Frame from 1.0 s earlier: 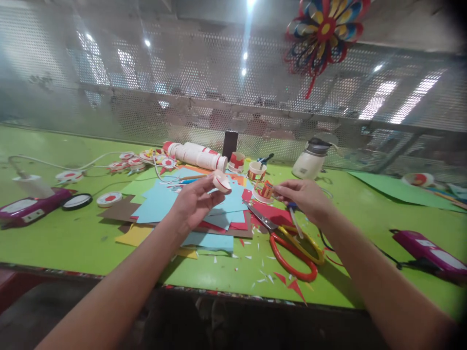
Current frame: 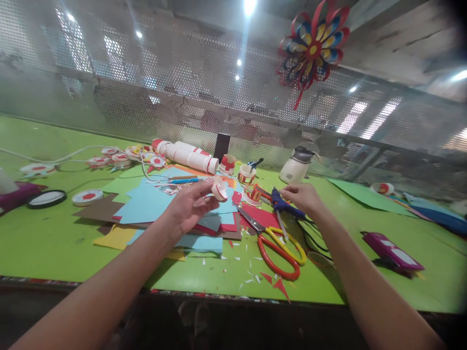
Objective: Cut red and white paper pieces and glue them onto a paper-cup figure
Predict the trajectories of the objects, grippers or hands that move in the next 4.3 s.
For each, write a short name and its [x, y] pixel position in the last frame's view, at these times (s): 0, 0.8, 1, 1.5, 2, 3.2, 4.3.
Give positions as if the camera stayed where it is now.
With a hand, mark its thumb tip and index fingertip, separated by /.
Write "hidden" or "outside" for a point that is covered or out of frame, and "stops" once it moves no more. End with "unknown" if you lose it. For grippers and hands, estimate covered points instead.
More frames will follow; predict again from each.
red and white cut paper cup base: [220, 192] [218, 188] [218, 188] [222, 191] [227, 195] stops
blue hot glue gun: [283, 204] [279, 201] [279, 201] [305, 177] [271, 199] stops
left hand: [214, 182]/[219, 183] [211, 181]/[217, 181] [210, 180]/[218, 180] [215, 181]/[223, 184] [224, 189]/[231, 190] [225, 189]/[234, 192] [225, 190]/[234, 193]
right hand: [282, 191]/[281, 195] [287, 210]/[285, 208] [287, 209]/[285, 204] [303, 182]/[291, 181] [269, 211]/[268, 220] [270, 210]/[272, 223] [270, 212]/[271, 224]

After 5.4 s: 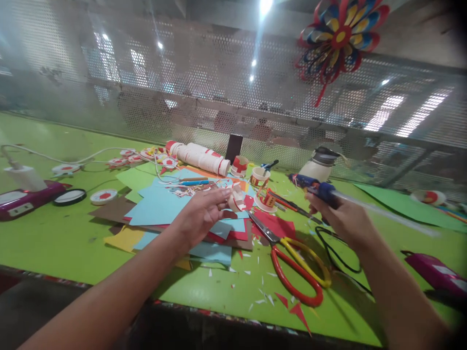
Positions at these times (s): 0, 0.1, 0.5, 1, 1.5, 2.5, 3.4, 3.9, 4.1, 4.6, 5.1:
red and white cut paper cup base: [236, 199] [234, 198] [238, 200] [247, 227] [249, 231] [252, 226] [255, 229] stops
blue hot glue gun: [320, 191] [323, 190] [299, 203] [293, 197] stops
left hand: [231, 191]/[240, 194] [229, 189]/[237, 192] [229, 192]/[240, 194] [236, 212]/[254, 216] [236, 215]/[261, 228] [249, 214]/[262, 219] [251, 216]/[264, 223] stops
right hand: [309, 197]/[312, 208] [314, 195]/[317, 201] [303, 211]/[300, 203] [281, 214]/[270, 202] [275, 232]/[268, 232] [271, 218]/[275, 225] [265, 226]/[275, 235] [266, 226]/[272, 233] stops

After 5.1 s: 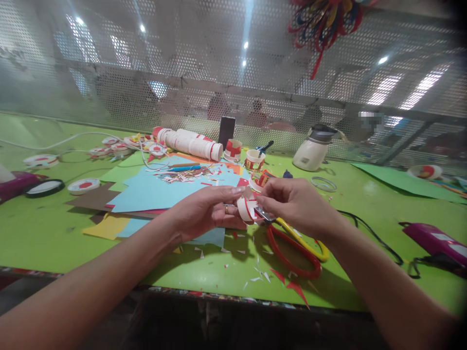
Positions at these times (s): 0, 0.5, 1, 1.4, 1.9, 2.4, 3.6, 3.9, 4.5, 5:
red and white cut paper cup base: [247, 207] [247, 207] [246, 207] [245, 204] [245, 202] [247, 203] [244, 193] [243, 189] [238, 183] [235, 176]
left hand: [242, 192]/[257, 199] [242, 193]/[256, 200] [242, 192]/[256, 200] [240, 190]/[255, 198] [240, 188]/[256, 193] [243, 191]/[256, 194] [234, 189]/[246, 181] [231, 188]/[245, 180] [229, 183]/[239, 174] [229, 178]/[233, 168]
right hand: [258, 201]/[264, 209] [260, 202]/[265, 210] [258, 200]/[264, 209] [265, 179]/[269, 198] [255, 190]/[258, 202] [254, 196]/[259, 208] [265, 174]/[264, 193] [263, 178]/[262, 195] [259, 179]/[260, 198] [253, 188]/[248, 191]

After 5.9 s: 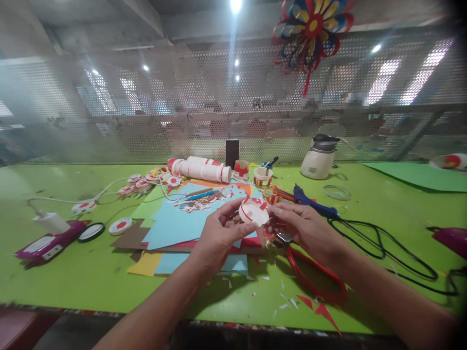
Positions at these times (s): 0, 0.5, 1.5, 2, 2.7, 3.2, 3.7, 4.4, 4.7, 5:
red and white cut paper cup base: [254, 213] [250, 219] [258, 241] [258, 239] [257, 241] [259, 250] [261, 257] [257, 250] [256, 248] [255, 245]
left hand: [258, 225]/[250, 200] [242, 210]/[253, 209] [255, 219]/[267, 233] [254, 219]/[266, 232] [254, 220]/[267, 230] [256, 226]/[264, 238] [257, 231]/[265, 244] [254, 227]/[265, 239] [252, 225]/[263, 238] [252, 222]/[262, 235]
right hand: [271, 210]/[269, 221] [277, 205]/[272, 209] [265, 234]/[257, 235] [264, 228]/[261, 239] [265, 222]/[261, 233] [268, 228]/[262, 234] [268, 235]/[267, 241] [268, 232]/[261, 239] [270, 223]/[264, 236] [266, 237]/[261, 243]

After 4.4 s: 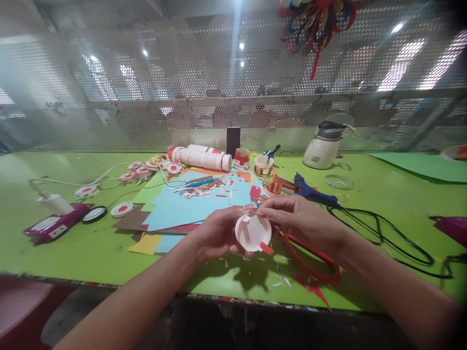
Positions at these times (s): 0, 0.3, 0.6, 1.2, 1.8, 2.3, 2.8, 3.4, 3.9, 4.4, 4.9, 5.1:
red and white cut paper cup base: [252, 231] [252, 229] [251, 227] [260, 213] [265, 216] [267, 220] [265, 222] [265, 224] [265, 224] [266, 223] [266, 226] [266, 227]
left hand: [251, 210]/[261, 222] [249, 207]/[260, 221] [249, 205]/[258, 218] [253, 203]/[253, 200] [261, 211]/[255, 210] [263, 214]/[258, 211] [257, 208]/[255, 213] [258, 207]/[255, 214] [257, 206]/[254, 215] [259, 210]/[255, 214] stops
right hand: [264, 214]/[257, 221] [266, 206]/[260, 218] [261, 218]/[257, 224] [261, 203]/[270, 213] [259, 207]/[266, 211] [261, 210]/[258, 209] [261, 213]/[256, 211] [259, 215]/[259, 214] [258, 215]/[256, 208] [258, 214]/[257, 210] stops

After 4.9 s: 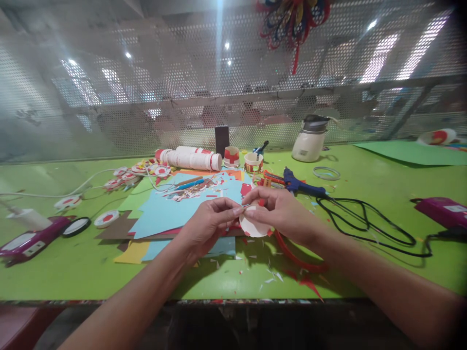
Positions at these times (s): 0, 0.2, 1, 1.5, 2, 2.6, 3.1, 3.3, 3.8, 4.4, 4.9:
red and white cut paper cup base: [253, 223] [253, 224] [252, 222] [255, 213] [253, 210] [249, 213] [249, 215] [250, 215] [252, 219] [254, 222] [254, 223]
left hand: [246, 210]/[241, 214] [245, 210]/[240, 215] [244, 209]/[239, 213] [237, 199]/[243, 205] [244, 204]/[245, 200] [244, 206]/[244, 203] [244, 206]/[237, 209] [246, 205]/[239, 209] [248, 209]/[242, 213] [249, 213]/[246, 215] [247, 210]/[242, 214]
right hand: [247, 214]/[244, 210] [246, 215]/[244, 209] [244, 215]/[243, 208] [246, 204]/[247, 197] [249, 197]/[251, 192] [246, 205]/[247, 194] [246, 209]/[246, 204] [246, 208]/[246, 204] [247, 215]/[247, 210] stops

